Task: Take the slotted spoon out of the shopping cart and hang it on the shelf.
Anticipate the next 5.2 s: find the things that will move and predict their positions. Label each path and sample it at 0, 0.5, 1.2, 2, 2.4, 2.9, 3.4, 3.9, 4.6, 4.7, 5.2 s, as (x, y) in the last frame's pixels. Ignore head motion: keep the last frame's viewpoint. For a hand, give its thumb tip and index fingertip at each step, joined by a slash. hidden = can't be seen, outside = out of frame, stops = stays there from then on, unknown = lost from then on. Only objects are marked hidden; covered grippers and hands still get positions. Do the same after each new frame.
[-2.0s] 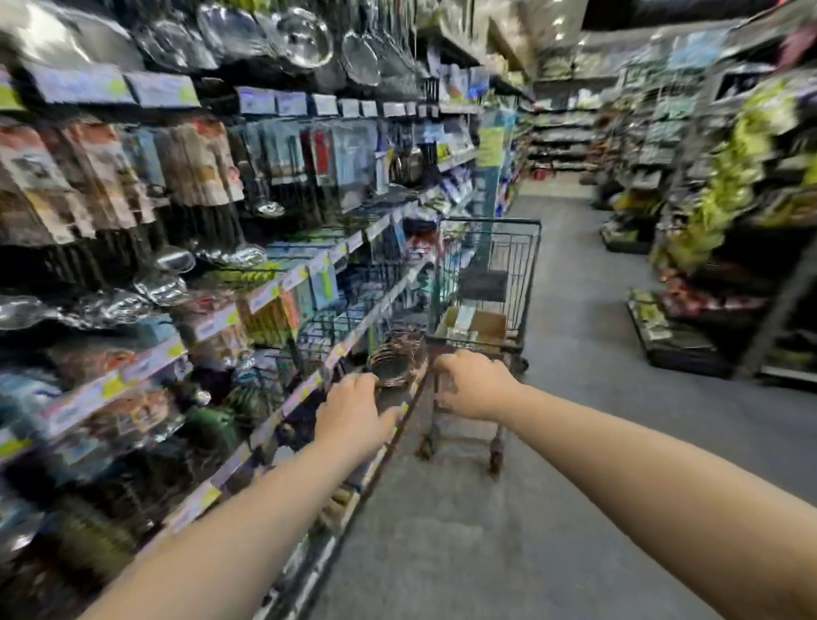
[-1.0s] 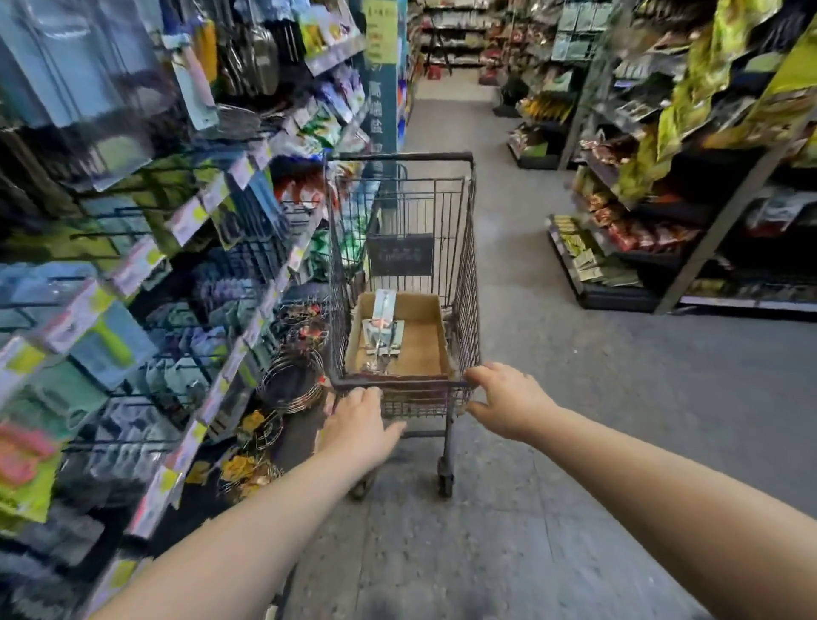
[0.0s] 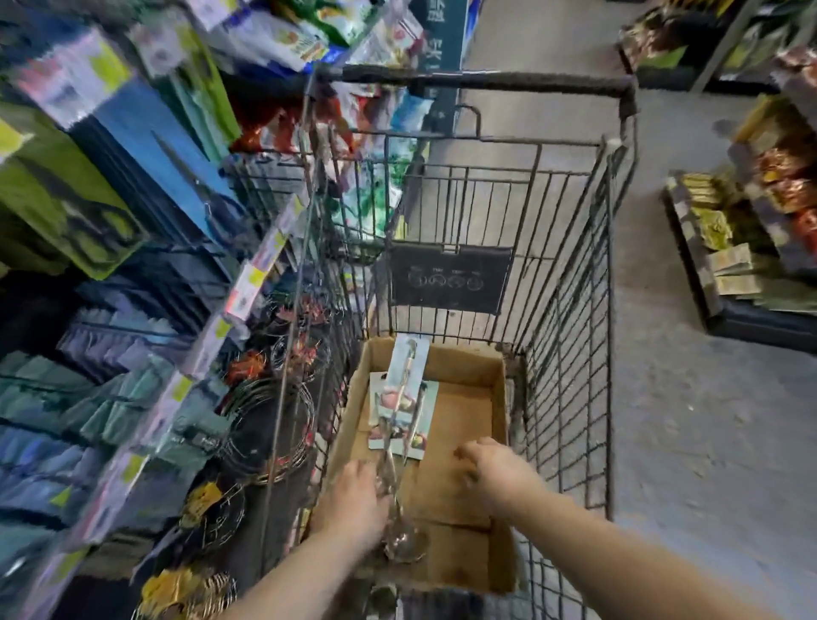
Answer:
steel slotted spoon with blue card: (396, 428) (396, 428) (375, 405) (388, 395) (362, 369) hidden hidden hidden hidden hidden hidden
steel slotted spoon with blue card: (410, 450) (410, 450) (408, 450) (445, 398) (451, 349) hidden hidden hidden hidden hidden hidden
left hand: (392, 489)/(375, 456) (398, 444)/(382, 417) (376, 414)/(387, 419) (386, 403)/(398, 414) (362, 376)/(380, 394) unknown
right hand: (461, 471)/(450, 447) (426, 453)/(418, 433) (398, 455)/(406, 454) (441, 400)/(439, 402) (446, 346)/(441, 346) unknown

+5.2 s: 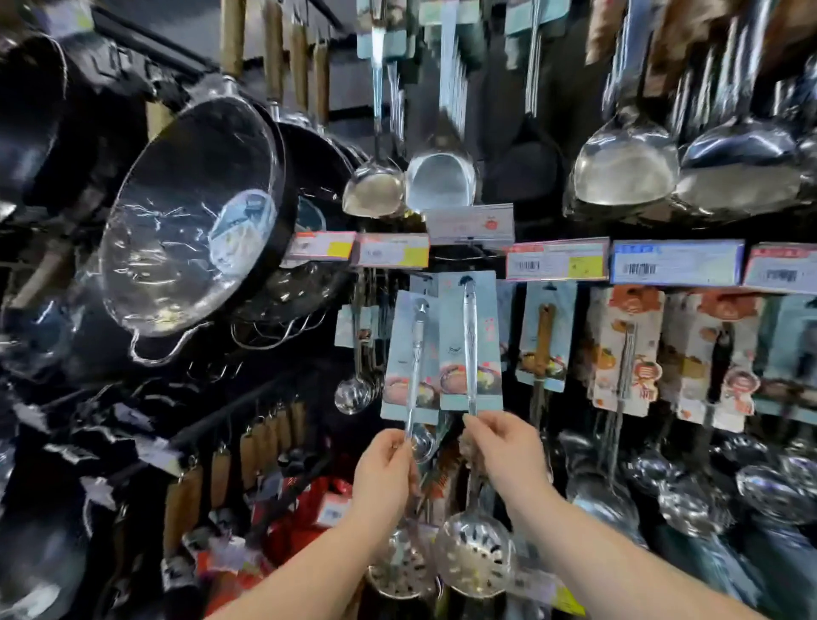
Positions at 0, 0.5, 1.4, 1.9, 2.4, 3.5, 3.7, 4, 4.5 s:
steel slotted spoon with blue card: (408, 437) (397, 430) (404, 401) (443, 400) (451, 394) (472, 395) (472, 395) (473, 382) (475, 369)
steel slotted spoon with blue card: (472, 426) (458, 412) (483, 383) hidden hidden hidden hidden hidden hidden
left hand: (408, 439)/(418, 444) (395, 432)/(404, 438) (403, 405)/(413, 405) (442, 412)/(453, 412) (453, 407)/(464, 408) (471, 418)/(479, 410) (471, 416)/(479, 406) (472, 417)/(469, 398) (459, 405)/(456, 395)
right hand: (465, 414)/(462, 435) (452, 403)/(446, 418) (480, 380)/(476, 394) (448, 351)/(443, 351) (458, 344)/(453, 337) (464, 358)/(472, 342) (467, 355)/(473, 343) (471, 348)/(476, 341) (473, 358)/(490, 350)

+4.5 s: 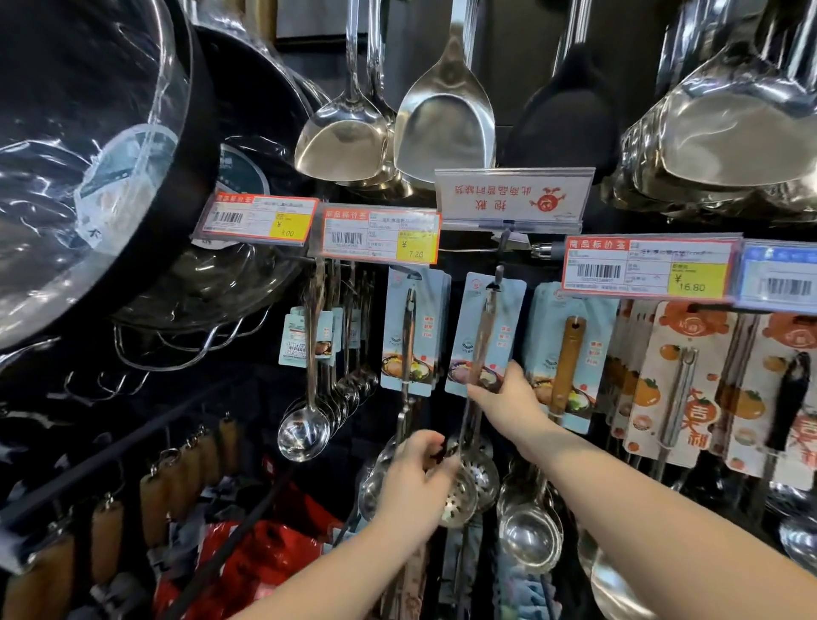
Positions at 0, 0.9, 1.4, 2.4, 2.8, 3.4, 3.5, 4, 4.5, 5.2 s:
left hand: (455, 452)/(449, 435) outside unknown

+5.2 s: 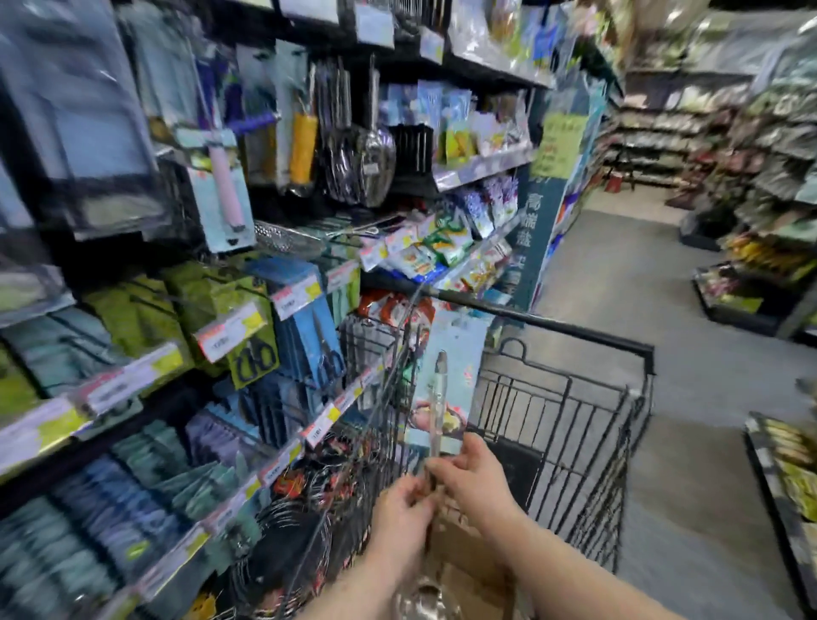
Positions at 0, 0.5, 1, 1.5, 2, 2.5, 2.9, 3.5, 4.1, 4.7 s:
steel slotted spoon with blue card: (433, 467) (302, 503) hidden hidden hidden hidden hidden hidden hidden hidden
left hand: (441, 494)/(442, 492) (320, 597)/(332, 603) unknown
right hand: (429, 467)/(435, 443) (281, 511)/(303, 470) unknown

